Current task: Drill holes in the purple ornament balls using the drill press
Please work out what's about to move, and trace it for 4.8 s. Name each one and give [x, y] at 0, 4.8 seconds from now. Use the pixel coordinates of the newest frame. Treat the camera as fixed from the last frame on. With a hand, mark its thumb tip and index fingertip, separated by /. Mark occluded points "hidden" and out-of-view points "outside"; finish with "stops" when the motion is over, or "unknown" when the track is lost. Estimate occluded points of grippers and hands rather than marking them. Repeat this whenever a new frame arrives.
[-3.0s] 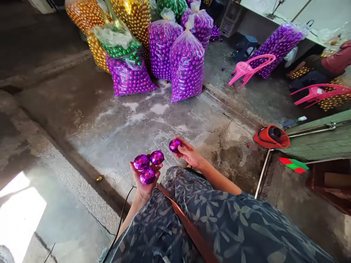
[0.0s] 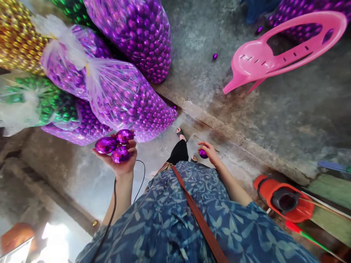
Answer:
bunch of purple ornament balls: [117, 145] [261, 62]
purple ornament ball: [203, 153] [266, 63]
left hand: [87, 143]/[113, 136] [260, 55]/[259, 61]
right hand: [199, 144]/[198, 145] [268, 59]/[266, 64]

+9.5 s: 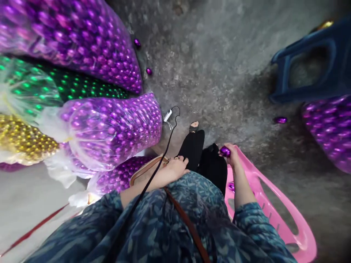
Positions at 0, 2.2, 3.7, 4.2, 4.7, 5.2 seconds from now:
white power bank with cable: [168, 115] [146, 113] outside [4, 176] [14, 179] outside
left hand: [188, 171]/[186, 160] [124, 181]/[124, 158] outside outside/[21, 166] [11, 174]/[36, 166] outside/[21, 155]
right hand: [218, 143]/[218, 143] [145, 122]/[153, 113] outside unknown

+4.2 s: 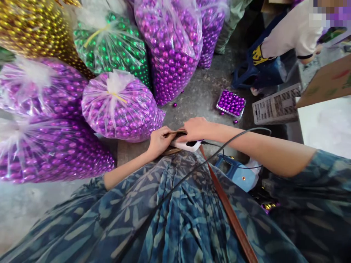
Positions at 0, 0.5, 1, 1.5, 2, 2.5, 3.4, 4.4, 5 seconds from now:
white power bank with cable: [183, 141] [177, 141] [179, 133] [179, 139] [177, 147] [177, 142] [171, 142] [164, 142] [164, 140]
left hand: [175, 133]/[176, 136] [169, 134]/[171, 136] [170, 126]/[171, 129] [175, 130]/[178, 131] [174, 135]/[177, 136] [179, 134]/[177, 136] [171, 137]/[169, 139] [160, 138]/[158, 137] [162, 142]/[164, 138]

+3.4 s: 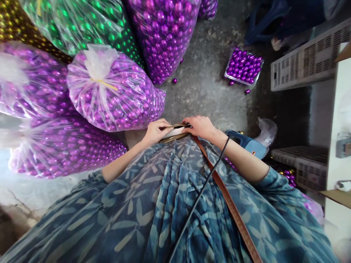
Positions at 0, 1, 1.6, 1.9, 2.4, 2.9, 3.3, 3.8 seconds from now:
purple ornament ball: hidden [190, 131] hidden hidden hidden hidden hidden [184, 107]
white power bank with cable: [175, 132] [168, 133] [168, 130] [168, 128] [169, 128] [170, 128] [160, 111] [159, 125]
left hand: [174, 128]/[173, 130] [163, 130]/[160, 128] [166, 133]/[168, 128] [167, 133]/[165, 129] [167, 133]/[164, 130] [165, 134]/[162, 130] [158, 109]/[154, 103] [168, 110]/[168, 116]
right hand: [182, 130]/[184, 122] [182, 133]/[182, 126] [177, 132]/[179, 127] [179, 129]/[182, 125] [180, 128]/[183, 125] [186, 131]/[189, 127] [188, 124]/[183, 120] [176, 119]/[166, 112]

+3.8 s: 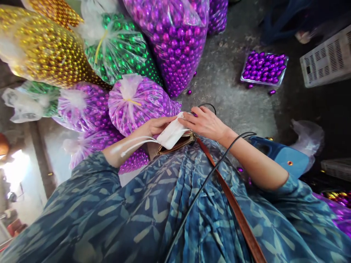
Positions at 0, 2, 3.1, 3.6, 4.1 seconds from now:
purple ornament ball: [194, 115] [179, 127] hidden hidden hidden
white power bank with cable: [173, 132] hidden [176, 144] [177, 141] [177, 138]
left hand: [180, 119]/[181, 124] [173, 137]/[170, 142] [163, 158]/[157, 155] [162, 153]/[158, 153] [163, 147]/[158, 152]
right hand: [188, 126]/[179, 120] [165, 146]/[166, 141] [191, 145]/[192, 141] [188, 140]/[189, 128] [190, 137]/[189, 127]

